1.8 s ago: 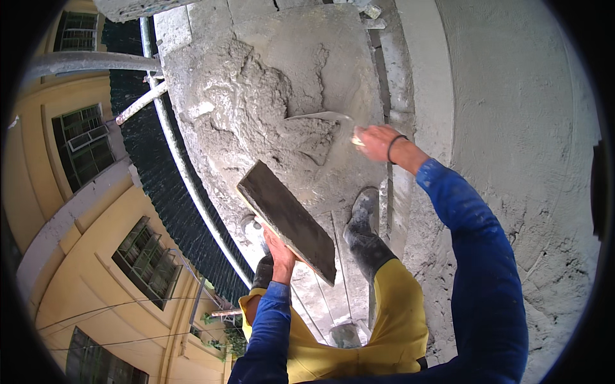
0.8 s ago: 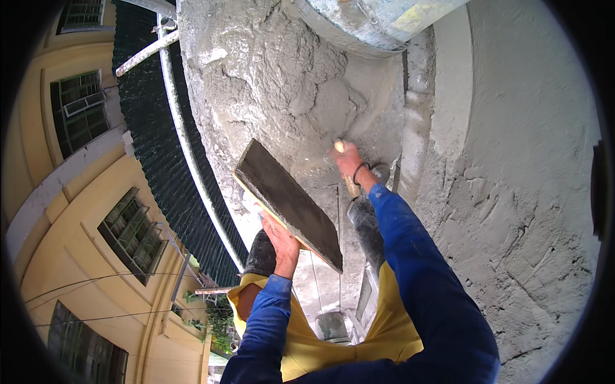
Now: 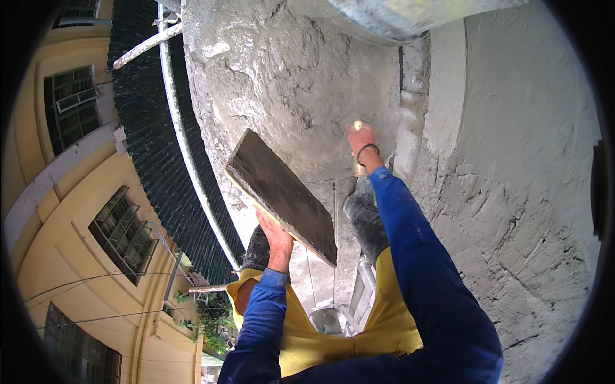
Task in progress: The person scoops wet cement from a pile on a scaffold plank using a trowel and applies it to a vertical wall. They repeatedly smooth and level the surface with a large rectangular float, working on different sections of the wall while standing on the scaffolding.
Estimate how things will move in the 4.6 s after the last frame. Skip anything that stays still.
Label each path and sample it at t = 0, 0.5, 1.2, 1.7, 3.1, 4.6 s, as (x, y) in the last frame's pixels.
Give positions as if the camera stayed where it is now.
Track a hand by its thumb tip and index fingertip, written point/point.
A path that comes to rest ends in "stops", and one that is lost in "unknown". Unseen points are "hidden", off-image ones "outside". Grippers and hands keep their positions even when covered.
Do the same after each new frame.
large rectangular plastering float: (282, 197) (281, 193) (286, 194) (279, 194) (256, 187) (249, 188)
pointed steel trowel with wooden handle: (356, 115) (348, 138) (362, 133) (345, 147) (337, 168) (358, 175)
left hand: (279, 209)/(262, 196) (257, 200)/(266, 192) (268, 203)/(269, 193) (261, 197)/(262, 187) (238, 201)/(248, 187) (235, 200)/(250, 193)
right hand: (347, 126)/(351, 134) (345, 163)/(348, 176) (353, 155)/(353, 169) (340, 167)/(337, 186) (320, 180)/(323, 187) (344, 197)/(348, 200)

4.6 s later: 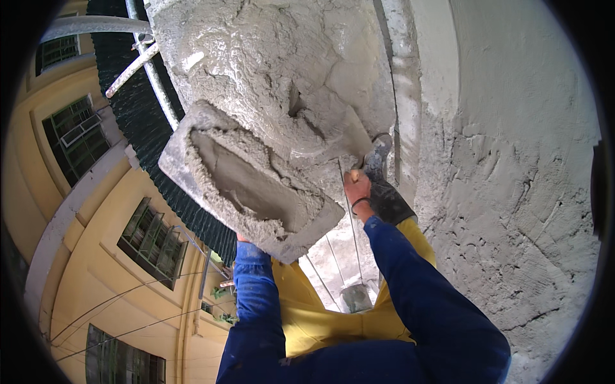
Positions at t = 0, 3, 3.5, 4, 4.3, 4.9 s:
large rectangular plastering float: (250, 182) (457, 225) (473, 224) (515, 261) (534, 281) (533, 275)
pointed steel trowel with wooden handle: (357, 149) (449, 296) (464, 262) (483, 279) (493, 293) (490, 287)
left hand: (239, 196)/(252, 186) (451, 229)/(453, 223) (474, 220)/(476, 219) (528, 255)/(523, 243) (549, 277)/(540, 268) (548, 277)/(546, 255)
right hand: (346, 173)/(352, 176) (431, 310)/(433, 308) (449, 277)/(452, 275) (472, 292)/(473, 288) (483, 304)/(483, 300) (481, 299)/(481, 294)

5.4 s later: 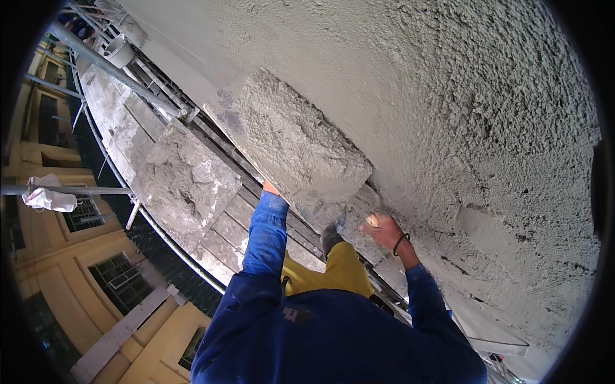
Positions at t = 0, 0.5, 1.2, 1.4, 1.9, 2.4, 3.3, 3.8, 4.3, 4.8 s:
large rectangular plastering float: (286, 150) (264, 152) (222, 178) (213, 189) (203, 207) (204, 206) (210, 218) (203, 211) (235, 194) (235, 163)
pointed steel trowel with wooden handle: (372, 206) (409, 204) (270, 213) (253, 218) (233, 219) (232, 229) (238, 243) (273, 234) (213, 216) (279, 235)
left hand: (267, 158)/(281, 151) (248, 153)/(263, 145) (211, 189)/(224, 180) (202, 201)/(215, 192) (196, 220)/(207, 210) (197, 219)/(208, 209) (200, 228)/(210, 219) (193, 221)/(204, 212) (221, 209)/(234, 197) (228, 178)/(242, 170)
right hand: (361, 228)/(372, 227) (388, 251)/(404, 254) (298, 264)/(317, 248) (279, 265)/(295, 249) (258, 272)/(273, 256) (261, 271)/(273, 255) (255, 283)/(272, 272) (288, 278)/(304, 269) (219, 265)/(238, 251) (302, 265)/(322, 253)

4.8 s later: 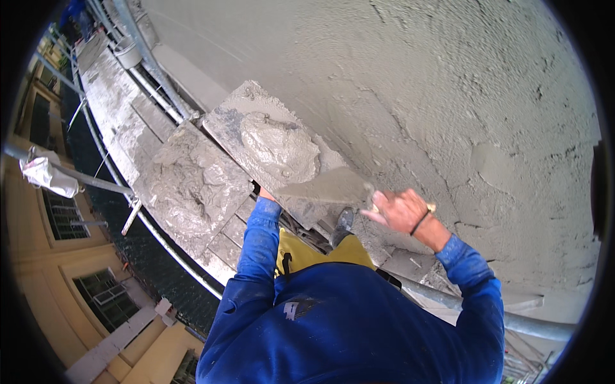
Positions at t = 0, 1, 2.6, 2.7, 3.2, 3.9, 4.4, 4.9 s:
large rectangular plastering float: (276, 150) (317, 185) (447, 167) (441, 169) (377, 163) (351, 90) (283, 115) (337, 222)
pointed steel trowel with wooden handle: (348, 188) (394, 154) (388, 215) (385, 215) (390, 232) (386, 223) (404, 225) (408, 164)
left hand: (269, 162)/(281, 157) (304, 183)/(315, 181) (436, 162)/(438, 163) (426, 161)/(430, 161) (354, 149)/(367, 153) (316, 70)/(332, 68) (266, 112)/(282, 107) (324, 222)/(335, 223)
right hand: (369, 213)/(386, 199) (386, 180)/(398, 181) (389, 240)/(392, 235) (388, 242)/(391, 237) (389, 253)/(395, 256) (383, 246)/(389, 250) (387, 254)/(394, 257) (402, 197)/(412, 201)

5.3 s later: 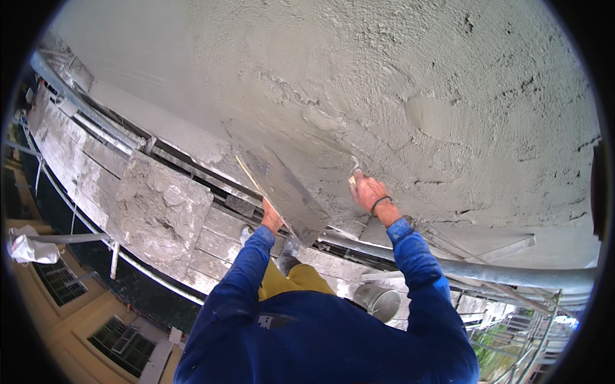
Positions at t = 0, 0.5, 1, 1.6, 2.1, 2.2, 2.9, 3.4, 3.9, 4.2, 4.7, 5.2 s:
large rectangular plastering float: (283, 194) (244, 215) (195, 269) (197, 261) (200, 270) (199, 275) (227, 302) (244, 320) (232, 312) (227, 310) (226, 309) (240, 315)
pointed steel trowel with wooden handle: (345, 151) (352, 120) (329, 139) (333, 106) (328, 133) (330, 130) (350, 155) (322, 164) (265, 110) (298, 119) (321, 133) (307, 152)
left hand: (269, 189)/(286, 185) (221, 211)/(237, 204) (180, 270)/(189, 261) (183, 260)/(191, 253) (185, 272)/(191, 264) (184, 275)/(190, 267) (209, 306)/(216, 295) (227, 325)/(235, 316) (215, 316)/(224, 308) (209, 313)/(218, 305) (209, 310)/(222, 306) (222, 318)/(236, 312)
right hand: (355, 184)/(361, 177) (360, 158)/(365, 147) (330, 173)/(338, 162) (330, 141)/(341, 134) (329, 168)/(338, 162) (329, 163)/(339, 157) (354, 191)/(362, 183) (331, 180)/(334, 180) (276, 130)/(284, 129) (306, 156)/(315, 144) (325, 153)/(333, 153) (312, 174)/(320, 175)

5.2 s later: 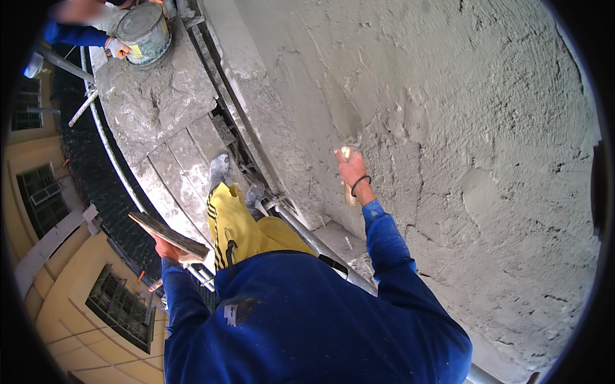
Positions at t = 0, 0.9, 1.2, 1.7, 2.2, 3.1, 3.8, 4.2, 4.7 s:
large rectangular plastering float: (170, 237) (167, 235) (163, 243) (171, 237) (176, 265) (144, 195) (150, 169) (157, 170) (161, 162)
pointed steel trowel with wooden handle: (348, 130) (328, 118) (331, 102) (358, 111) (352, 138) (256, 182) (166, 145) (158, 96) (199, 67)
left hand: (151, 230)/(167, 231) (147, 229)/(165, 232) (143, 234)/(157, 238) (152, 232)/(168, 233) (158, 265)/(171, 264) (127, 203)/(135, 189) (133, 182)/(147, 174) (145, 175)/(156, 168) (149, 173)/(159, 167)
right hand: (338, 151)/(342, 157) (319, 135)/(325, 135) (318, 122)/(326, 122) (340, 138)/(348, 140) (337, 157)/(344, 155) (247, 197)/(260, 192) (193, 143)/(197, 135) (167, 118)/(168, 116) (197, 81)/(201, 82)

